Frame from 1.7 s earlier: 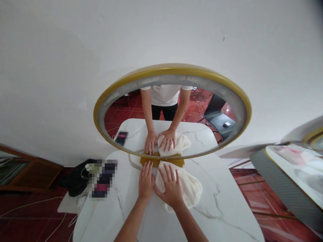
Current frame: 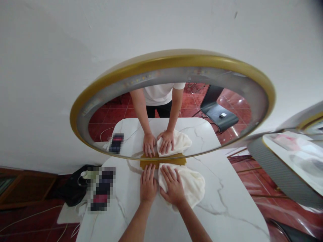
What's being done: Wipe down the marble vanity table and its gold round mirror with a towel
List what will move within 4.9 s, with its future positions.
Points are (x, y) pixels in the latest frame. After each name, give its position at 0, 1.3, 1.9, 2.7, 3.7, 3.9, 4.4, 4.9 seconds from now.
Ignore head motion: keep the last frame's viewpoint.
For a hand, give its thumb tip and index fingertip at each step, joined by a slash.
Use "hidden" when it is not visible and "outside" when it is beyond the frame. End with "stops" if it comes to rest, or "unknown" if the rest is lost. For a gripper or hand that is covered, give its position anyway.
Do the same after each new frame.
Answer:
white towel: (184, 185) (205, 179) (202, 181) (200, 177) (199, 189) (201, 197) (202, 200) (182, 189)
left hand: (152, 178)/(155, 166) (169, 178)/(174, 165) (170, 178)/(174, 165) (169, 176)/(170, 164) (168, 177)/(170, 164) (164, 178)/(166, 165) (141, 180)/(143, 168) (142, 181)/(144, 168)
right hand: (163, 187)/(163, 169) (182, 174)/(185, 158) (180, 180)/(180, 163) (177, 174)/(179, 159) (175, 186)/(175, 171) (174, 191)/(177, 176) (181, 184)/(185, 172) (160, 181)/(161, 168)

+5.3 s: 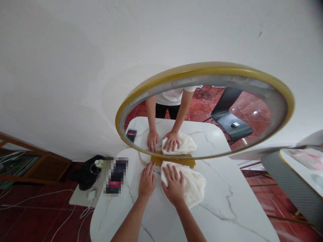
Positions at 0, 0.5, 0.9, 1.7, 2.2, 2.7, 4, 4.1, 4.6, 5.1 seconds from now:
white towel: (186, 184) (193, 187) (186, 185) (201, 193) (179, 184) (214, 193) (219, 193) (219, 194) (215, 198) (184, 190)
left hand: (151, 175)/(155, 163) (152, 175)/(155, 163) (152, 175)/(155, 164) (151, 174)/(153, 164) (151, 174)/(153, 164) (152, 174)/(154, 164) (174, 178)/(181, 168) (174, 178)/(181, 168) (176, 179)/(181, 168) (154, 179)/(153, 170)
right hand: (166, 180)/(165, 167) (171, 179)/(172, 166) (165, 182)/(164, 168) (178, 182)/(182, 171) (157, 182)/(158, 169) (193, 183)/(193, 171) (198, 178)/(196, 168) (198, 179)/(196, 169) (193, 184)/(191, 173) (163, 177)/(166, 166)

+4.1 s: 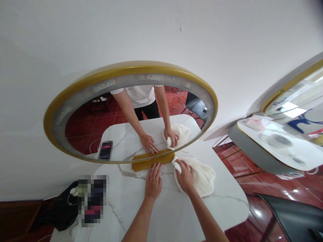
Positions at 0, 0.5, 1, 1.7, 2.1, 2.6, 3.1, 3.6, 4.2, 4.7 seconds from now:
white towel: (197, 177) (195, 182) (167, 186) (142, 197) (142, 199) (141, 200) (136, 189) (137, 194) (141, 195) (146, 199)
left hand: (157, 177)/(162, 165) (159, 178)/(161, 165) (137, 187)/(135, 178) (141, 177)/(132, 170) (137, 181)/(134, 172) (137, 182)/(135, 172) (133, 171)/(130, 163) (135, 176)/(131, 167) (138, 177)/(136, 166) (148, 178)/(148, 166)
right hand: (179, 170)/(176, 161) (176, 176)/(172, 167) (146, 181)/(147, 169) (157, 174)/(154, 164) stops

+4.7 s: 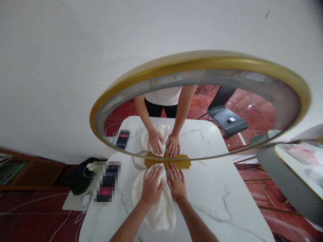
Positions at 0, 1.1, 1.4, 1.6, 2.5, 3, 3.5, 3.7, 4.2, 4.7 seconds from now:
white towel: (155, 200) (157, 200) (158, 197) (162, 198) (191, 192) (202, 194) (204, 190) (209, 186) stops
left hand: (160, 179)/(162, 166) (160, 180)/(163, 168) (158, 177)/(158, 165) (161, 177)/(158, 165) (161, 177)/(163, 165) (160, 177)/(164, 165) (171, 180)/(174, 168) stops
right hand: (170, 178)/(168, 166) (170, 178)/(168, 166) (169, 178)/(168, 166) (171, 177)/(168, 167) (169, 182)/(172, 166) (181, 182)/(181, 166) (183, 187)/(181, 169) (189, 182)/(186, 165) (190, 185)/(187, 166) (190, 182)/(186, 166)

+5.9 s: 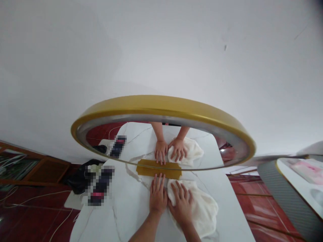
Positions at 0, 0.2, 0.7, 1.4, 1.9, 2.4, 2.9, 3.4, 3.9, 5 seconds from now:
white towel: (195, 207) (195, 208) (177, 201) (182, 200) (161, 193) (159, 193) (162, 194) (168, 194) (174, 195) (189, 201)
left hand: (162, 189)/(164, 176) (161, 190)/(163, 176) (135, 185)/(137, 172) stops
right hand: (171, 198)/(172, 184) (174, 197)/(173, 184) (159, 188)/(160, 175) (164, 185)/(165, 173) (144, 185)/(143, 174) (143, 179)/(144, 168) (146, 180)/(146, 168) (152, 183)/(152, 171) (157, 184)/(156, 172) (170, 189)/(170, 176)

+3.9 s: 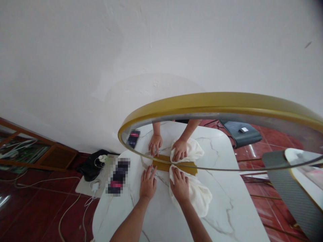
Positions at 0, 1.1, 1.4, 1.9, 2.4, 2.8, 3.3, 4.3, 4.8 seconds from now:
white towel: (192, 192) (206, 198) (206, 199) (209, 199) (213, 193) (213, 195) (214, 193) (209, 209) (243, 217)
left hand: (152, 178)/(156, 167) (152, 177)/(156, 167) (153, 179)/(159, 169) (180, 182)/(186, 172) (180, 182)/(186, 172) (180, 183)/(186, 172) (180, 183)/(186, 172) (161, 190)/(168, 178) unknown
right hand: (174, 180)/(172, 167) (186, 185)/(185, 172) (185, 185)/(186, 173) (187, 188)/(187, 174) (192, 183)/(192, 169) (192, 189)/(191, 173) (192, 182)/(193, 168) (186, 193)/(189, 181) unknown

